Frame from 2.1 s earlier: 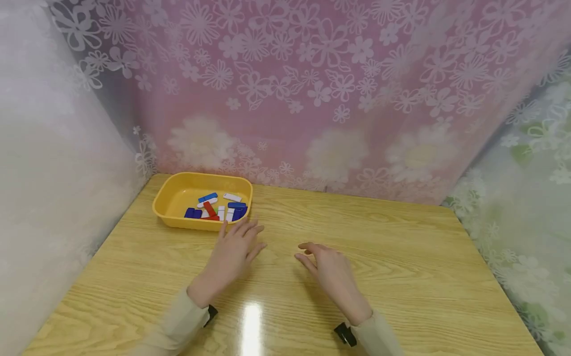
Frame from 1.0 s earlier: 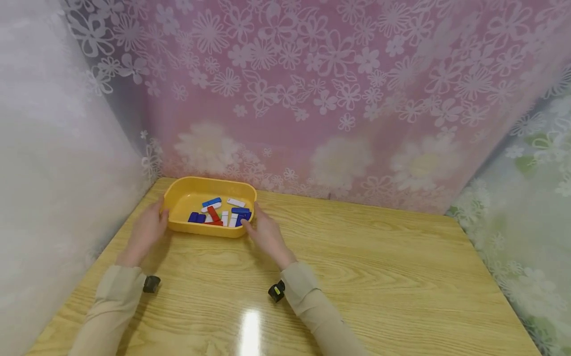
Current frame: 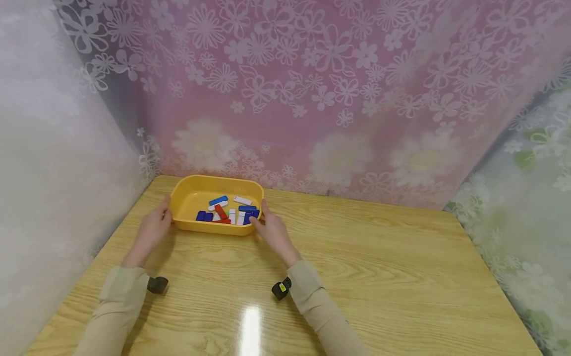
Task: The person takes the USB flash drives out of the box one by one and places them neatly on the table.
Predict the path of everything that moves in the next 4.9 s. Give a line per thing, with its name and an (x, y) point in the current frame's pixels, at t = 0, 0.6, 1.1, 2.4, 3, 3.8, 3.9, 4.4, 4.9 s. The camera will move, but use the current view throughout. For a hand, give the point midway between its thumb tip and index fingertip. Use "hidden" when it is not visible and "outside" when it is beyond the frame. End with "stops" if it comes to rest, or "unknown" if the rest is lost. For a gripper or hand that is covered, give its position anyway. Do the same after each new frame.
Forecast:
yellow plastic box: (217, 205) (234, 207) (246, 211) (275, 213) (285, 214) (296, 215) (297, 215) (297, 218) (297, 225)
left hand: (177, 201) (194, 206) (208, 207) (238, 210) (250, 211) (259, 209) (259, 208) (259, 211) (257, 218)
right hand: (264, 207) (280, 211) (294, 214) (323, 217) (335, 219) (346, 219) (345, 219) (346, 224) (348, 231)

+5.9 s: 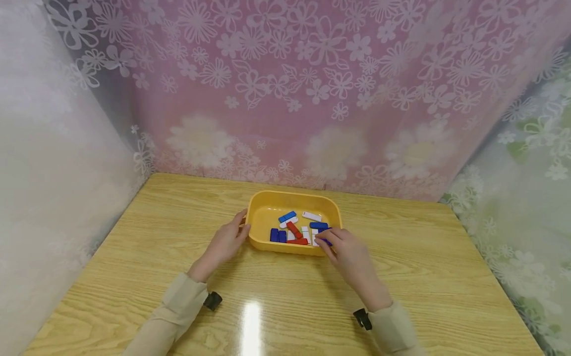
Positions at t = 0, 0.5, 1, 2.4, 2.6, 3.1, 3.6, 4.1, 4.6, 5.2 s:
dark blue USB flash drive: (274, 235) (274, 235) (274, 235) (276, 236) (277, 235) (277, 234) (276, 231) (279, 215) (241, 229) (222, 267)
left hand: (255, 217) (255, 217) (255, 216) (284, 230) (283, 234) (284, 236) (284, 229) (290, 210) (252, 223) (235, 261)

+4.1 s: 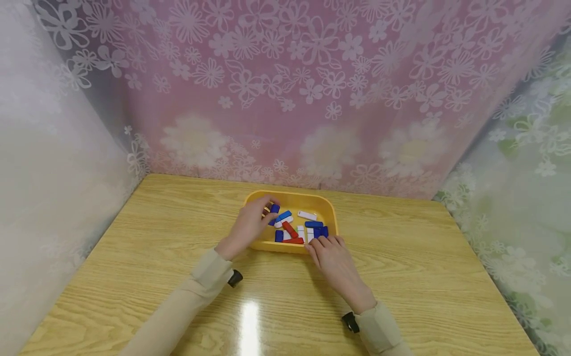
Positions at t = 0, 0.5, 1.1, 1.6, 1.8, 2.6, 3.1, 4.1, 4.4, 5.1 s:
dark blue USB flash drive: (273, 215) (235, 228) (217, 267) (214, 271) stops
left hand: (285, 210) (247, 222) (230, 261) (227, 266) (227, 266) (252, 226) (283, 213) (294, 221) (293, 226) (292, 231)

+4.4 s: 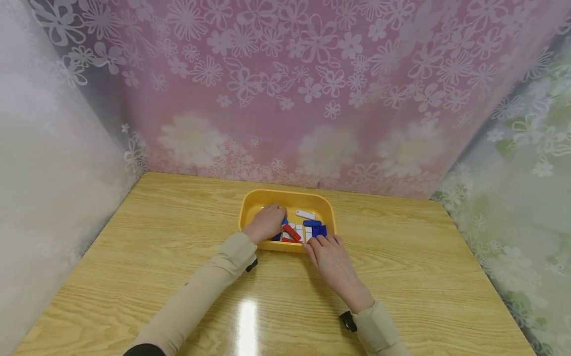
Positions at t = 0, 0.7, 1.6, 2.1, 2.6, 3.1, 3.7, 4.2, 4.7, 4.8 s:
light blue USB flash drive: (285, 220) (279, 223) (267, 217) (239, 219) (226, 250) (230, 259) (224, 268) (221, 274) stops
left hand: (291, 225) (290, 230) (280, 210) (251, 212) (238, 240) (242, 251) (237, 263) (235, 268) stops

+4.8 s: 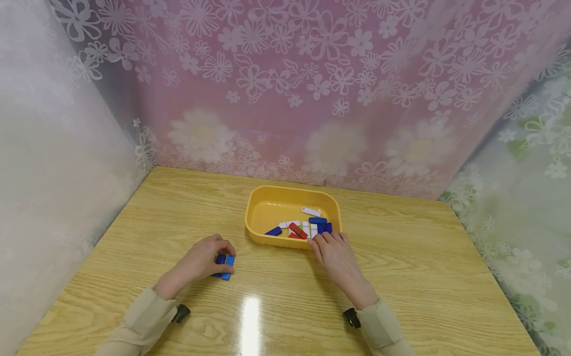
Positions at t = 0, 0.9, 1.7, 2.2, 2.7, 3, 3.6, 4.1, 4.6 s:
dark blue USB flash drive: (274, 232) (274, 232) (277, 230) (278, 229) (277, 218) (275, 216) (260, 223) (243, 250) (243, 258)
left hand: (241, 264) (269, 217) (284, 230) (285, 230) (290, 215) (288, 212) (273, 218) (256, 244) (255, 253)

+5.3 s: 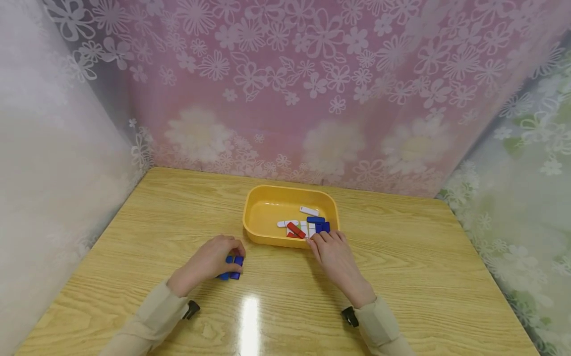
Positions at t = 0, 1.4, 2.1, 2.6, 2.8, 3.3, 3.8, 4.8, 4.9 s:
red USB flash drive: (296, 230) (296, 230) (298, 228) (296, 223) (294, 217) (287, 214) (267, 226) (255, 260) (255, 260)
left hand: (250, 263) (304, 222) (304, 230) (302, 224) (304, 218) (302, 211) (280, 221) (267, 253) (266, 254)

